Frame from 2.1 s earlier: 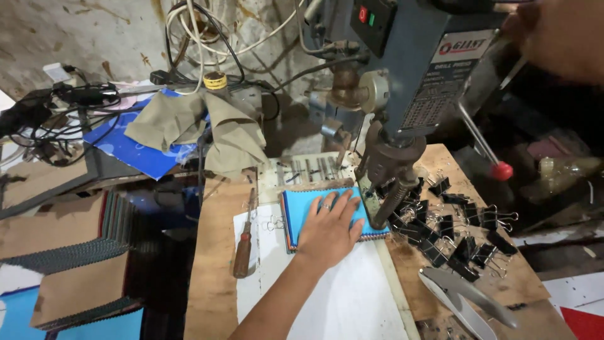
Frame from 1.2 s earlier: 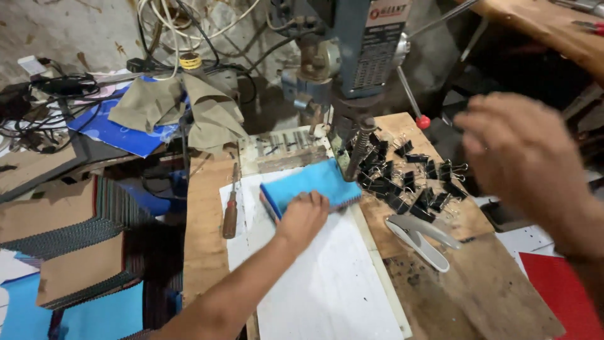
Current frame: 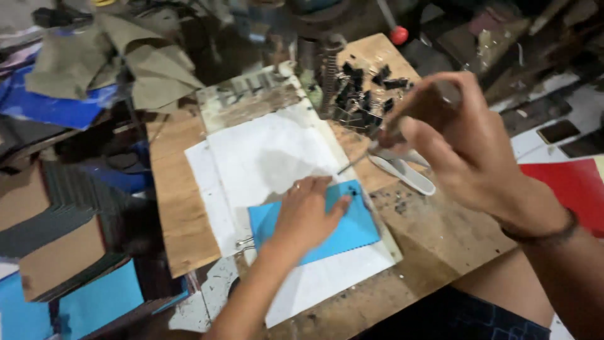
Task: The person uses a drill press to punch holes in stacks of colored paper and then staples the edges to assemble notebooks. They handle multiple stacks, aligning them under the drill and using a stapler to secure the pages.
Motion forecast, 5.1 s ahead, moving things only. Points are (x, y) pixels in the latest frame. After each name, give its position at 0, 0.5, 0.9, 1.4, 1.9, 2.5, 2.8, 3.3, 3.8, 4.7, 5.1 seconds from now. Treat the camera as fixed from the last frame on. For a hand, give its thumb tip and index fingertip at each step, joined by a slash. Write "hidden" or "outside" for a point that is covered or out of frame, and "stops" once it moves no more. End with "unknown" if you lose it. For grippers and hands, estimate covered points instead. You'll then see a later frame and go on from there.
clipped stack of colored sheets with zigzag edges: (315, 225) (315, 232) (315, 235) (313, 232) (314, 233) (312, 234) (315, 232) (313, 231) (316, 231) (324, 239) (319, 207)
brown-handled screwdriver: (389, 140) (399, 165) (399, 171) (395, 178) (373, 195) (377, 206) (402, 236) (412, 214) hidden hidden (431, 207)
left hand: (346, 202)/(331, 186) (356, 200)/(332, 197) (355, 204)/(331, 192) (353, 197)/(348, 192) (352, 198)/(350, 190) (352, 197)/(350, 191) (353, 199)/(352, 194) (350, 199)/(348, 185) (354, 209)/(350, 185) (290, 250)/(265, 232) (278, 231)/(266, 208)
right hand: (400, 125)/(402, 100) (396, 174)/(396, 148) (394, 183)/(393, 157) (390, 194)/(390, 161) (370, 210)/(368, 189) (370, 219)/(369, 189) (399, 256)/(390, 225) (434, 232)/(406, 229) (351, 200)/(346, 178) (347, 198)/(337, 183) (366, 188)/(348, 161)

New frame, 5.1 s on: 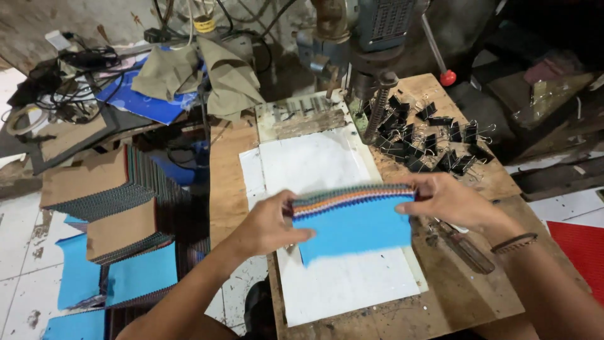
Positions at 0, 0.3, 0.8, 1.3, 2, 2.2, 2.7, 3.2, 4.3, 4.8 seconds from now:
clipped stack of colored sheets with zigzag edges: (353, 223) (339, 197) (342, 233) (345, 235) (332, 198) (326, 166) (323, 144) stops
left hand: (313, 237)/(305, 215) (293, 218)/(297, 205) (307, 221)/(303, 199) (317, 234)/(307, 203) (300, 242)/(299, 226) (296, 205)/(296, 188) (293, 177)/(292, 159) (296, 178)/(293, 159) (308, 179)/(298, 151) (316, 167)/(310, 154)
right hand: (401, 213)/(386, 185) (387, 213)/(386, 194) (390, 259)/(382, 232) (393, 258)/(389, 235) (383, 215)/(383, 202) (376, 182)/(374, 170) (373, 163)/(367, 152) (372, 162)/(379, 153) (374, 163)/(376, 149) (373, 164)/(375, 150)

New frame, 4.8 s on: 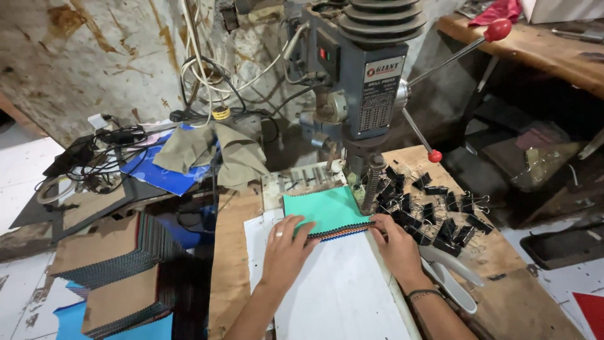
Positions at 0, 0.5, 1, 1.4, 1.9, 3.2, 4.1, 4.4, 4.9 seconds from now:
drill press feed handle with red knobs: (411, 93) (411, 93) (418, 92) (419, 95) (422, 98) (426, 97) (428, 100) stops
left hand: (316, 238)/(310, 226) (350, 223)/(342, 204) (350, 213)/(343, 200) stops
right hand: (372, 234)/(373, 221) (372, 234)/(372, 220) (485, 31)/(494, 25) (505, 49)/(483, 74) (450, 149)/(447, 154) (411, 144)/(419, 153) (405, 138)/(412, 146) (404, 136)/(409, 143) (403, 134)/(407, 141)

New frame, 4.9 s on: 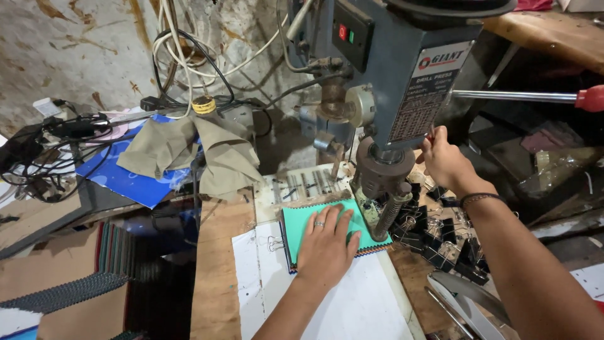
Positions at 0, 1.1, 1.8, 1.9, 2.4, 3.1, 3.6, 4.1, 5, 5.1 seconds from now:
yellow-tipped tool wrapped in khaki cloth: (224, 153) (223, 151) (294, 211) (295, 209) (301, 210) (302, 211) (301, 211) (269, 198) (218, 155) (219, 154)
left hand: (358, 233)/(349, 211) (234, 145)/(197, 125) (287, 216)/(309, 189) (289, 214)/(310, 188) (292, 214)/(316, 192) (293, 213)/(314, 193) (292, 215)/(314, 194) (259, 218)/(275, 177) (226, 141)/(191, 132) (227, 143)/(189, 133)

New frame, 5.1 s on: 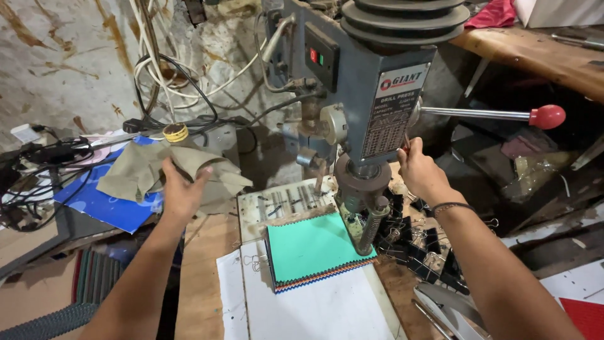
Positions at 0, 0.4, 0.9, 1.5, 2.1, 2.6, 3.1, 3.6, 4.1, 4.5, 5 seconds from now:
left hand: (207, 163)/(170, 154) (256, 206)/(244, 188) (449, 162)/(465, 109) (425, 163)/(471, 103) (339, 249)/(344, 230) (285, 265)/(290, 253) stops
right hand: (401, 151)/(408, 155) (399, 149)/(405, 153) (399, 145)/(409, 133) (535, 21)/(474, 38) (466, 66)/(435, 102) (432, 116)/(456, 157) (430, 129)/(455, 163) (429, 137)/(459, 164) (427, 139)/(460, 169) (426, 143)/(444, 165) (425, 149)/(449, 169)

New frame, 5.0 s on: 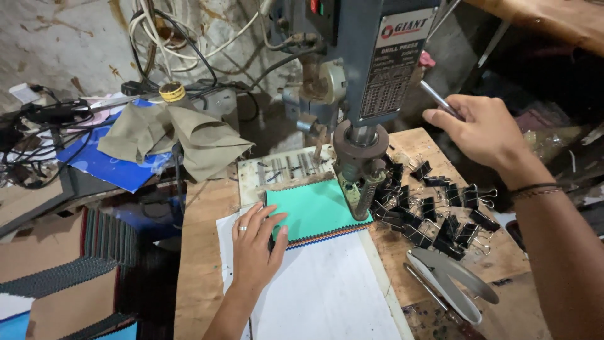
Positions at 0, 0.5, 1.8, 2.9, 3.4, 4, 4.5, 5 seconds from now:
right hand: (429, 113)/(453, 133) (429, 115)/(450, 134) (430, 113)/(443, 131) (424, 112)/(443, 134) (422, 108)/(444, 133) (418, 111)/(441, 130) (408, 109)/(418, 147) (407, 96)/(434, 124)

